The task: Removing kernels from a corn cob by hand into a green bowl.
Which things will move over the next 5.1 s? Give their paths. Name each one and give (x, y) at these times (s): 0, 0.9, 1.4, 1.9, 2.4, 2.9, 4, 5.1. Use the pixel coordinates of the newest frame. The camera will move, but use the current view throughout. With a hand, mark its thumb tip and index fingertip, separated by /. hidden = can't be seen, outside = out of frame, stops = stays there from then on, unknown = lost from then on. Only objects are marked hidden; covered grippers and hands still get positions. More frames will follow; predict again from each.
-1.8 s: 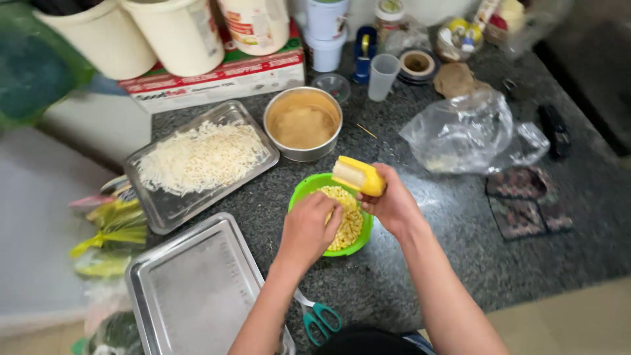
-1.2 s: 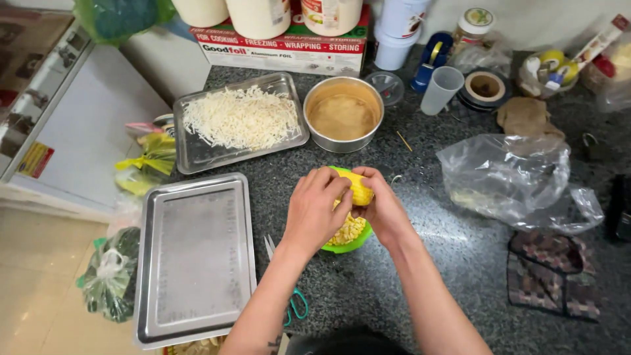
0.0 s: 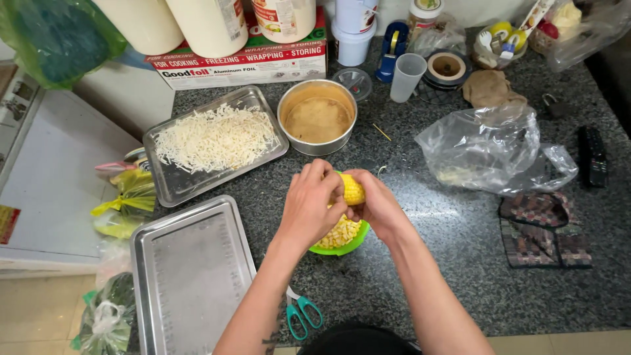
left hand: (340, 204)/(334, 199) (346, 194)/(346, 192) (358, 199)/(353, 188) (352, 197)/(346, 188) (357, 193)/(354, 188) (354, 190)/(351, 184) (353, 189)/(350, 187) (352, 198)/(349, 188)
right hand: (355, 174)/(342, 175) (382, 164)/(365, 177) (370, 162)/(354, 173) (364, 163)/(350, 173) (370, 162)/(353, 174) (367, 161)/(350, 174) (365, 164)/(350, 168) (372, 153)/(349, 179)

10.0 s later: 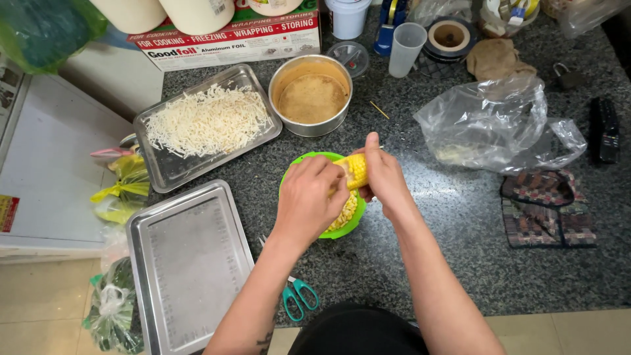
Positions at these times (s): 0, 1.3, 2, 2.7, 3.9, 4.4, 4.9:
partly shelled yellow corn cob: (348, 173) (344, 167) (347, 166) (347, 170) (347, 165) (348, 156) (332, 160)
left hand: (343, 181)/(341, 179) (346, 170)/(343, 174) (344, 171)/(346, 169) (349, 173)/(344, 170) (347, 169)/(345, 169) (329, 180)/(324, 182) (332, 174)/(328, 162)
right hand: (375, 135)/(351, 161) (366, 139)/(345, 157) (369, 141)/(347, 151) (365, 139)/(343, 154) (356, 140)/(348, 148) (373, 135)/(364, 148) (349, 137)/(338, 141)

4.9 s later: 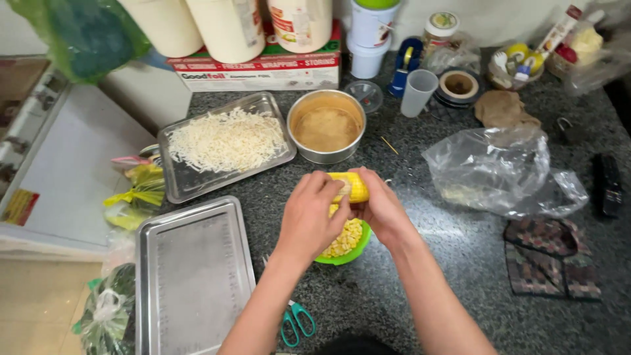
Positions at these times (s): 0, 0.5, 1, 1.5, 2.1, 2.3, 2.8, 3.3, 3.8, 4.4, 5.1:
partly shelled yellow corn cob: (346, 187) (332, 187) (337, 189) (339, 191) (343, 193) (343, 194) (347, 199) (348, 190) (348, 200) stops
left hand: (347, 201)/(343, 189) (337, 202)/(330, 190) (337, 202)/(332, 190) (341, 200)/(338, 191) (343, 198)/(342, 199) (341, 199)/(339, 200) (348, 206)/(341, 211) (343, 218)/(340, 218) (356, 210)/(343, 208) (344, 209)/(339, 203) (349, 201)/(344, 198)
right hand: (363, 167)/(352, 171) (347, 170)/(335, 168) (350, 170)/(338, 172) (354, 170)/(339, 173) (356, 168)/(340, 180) (354, 170)/(340, 185) (356, 173)/(346, 194) (374, 166)/(364, 179) (357, 174)/(349, 188) (365, 175)/(358, 177) (362, 181)/(346, 184)

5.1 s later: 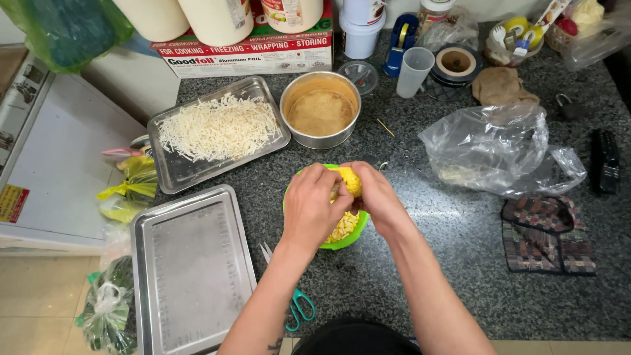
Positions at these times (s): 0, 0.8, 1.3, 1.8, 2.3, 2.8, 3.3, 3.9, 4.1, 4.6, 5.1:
partly shelled yellow corn cob: (341, 181) (338, 175) (339, 179) (342, 182) (342, 182) (350, 170) (350, 184) stops
left hand: (343, 186)/(338, 183) (343, 185)/(343, 182) (346, 184)/(342, 183) (339, 197)/(337, 185) (338, 192)/(336, 186) (334, 192)/(331, 191) (357, 194)/(348, 186) (348, 191)/(345, 186) (354, 187)/(351, 186) (347, 194)/(343, 191) (354, 195)/(348, 184)
right hand: (356, 164)/(341, 168) (361, 166)/(346, 161) (356, 166)/(340, 164) (355, 165)/(339, 166) (353, 163)/(337, 170) (375, 158)/(362, 155) (362, 163)/(348, 167) (363, 164)/(346, 168) (364, 162)/(345, 168) (363, 162)/(349, 170) (370, 162)/(353, 169)

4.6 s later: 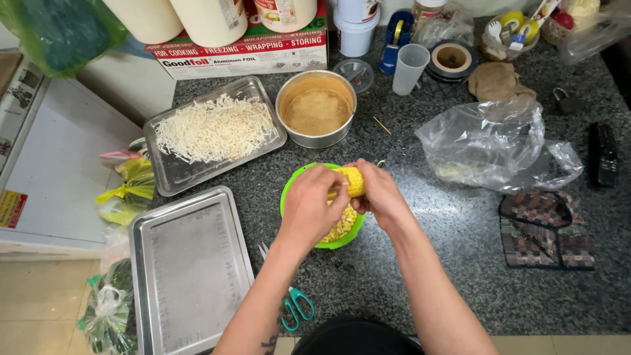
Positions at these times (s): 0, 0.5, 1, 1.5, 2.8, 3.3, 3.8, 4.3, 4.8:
partly shelled yellow corn cob: (344, 181) (347, 181) (343, 183) (339, 179) (343, 181) (343, 184) (345, 161) (334, 163) (336, 163)
left hand: (345, 191)/(341, 188) (352, 192)/(346, 181) (347, 191)/(338, 189) (345, 186)/(341, 186) (340, 182)/(338, 179) (348, 201)/(340, 196) (333, 197)/(329, 188) (336, 187)/(330, 187) (336, 186)/(333, 182)
right hand: (361, 159)/(347, 167) (368, 160)/(351, 167) (359, 161)/(344, 170) (357, 154)/(343, 163) (352, 165)/(340, 165) (353, 168)/(341, 169) (367, 162)/(361, 148) (353, 174)/(350, 151) (358, 167)/(350, 147)

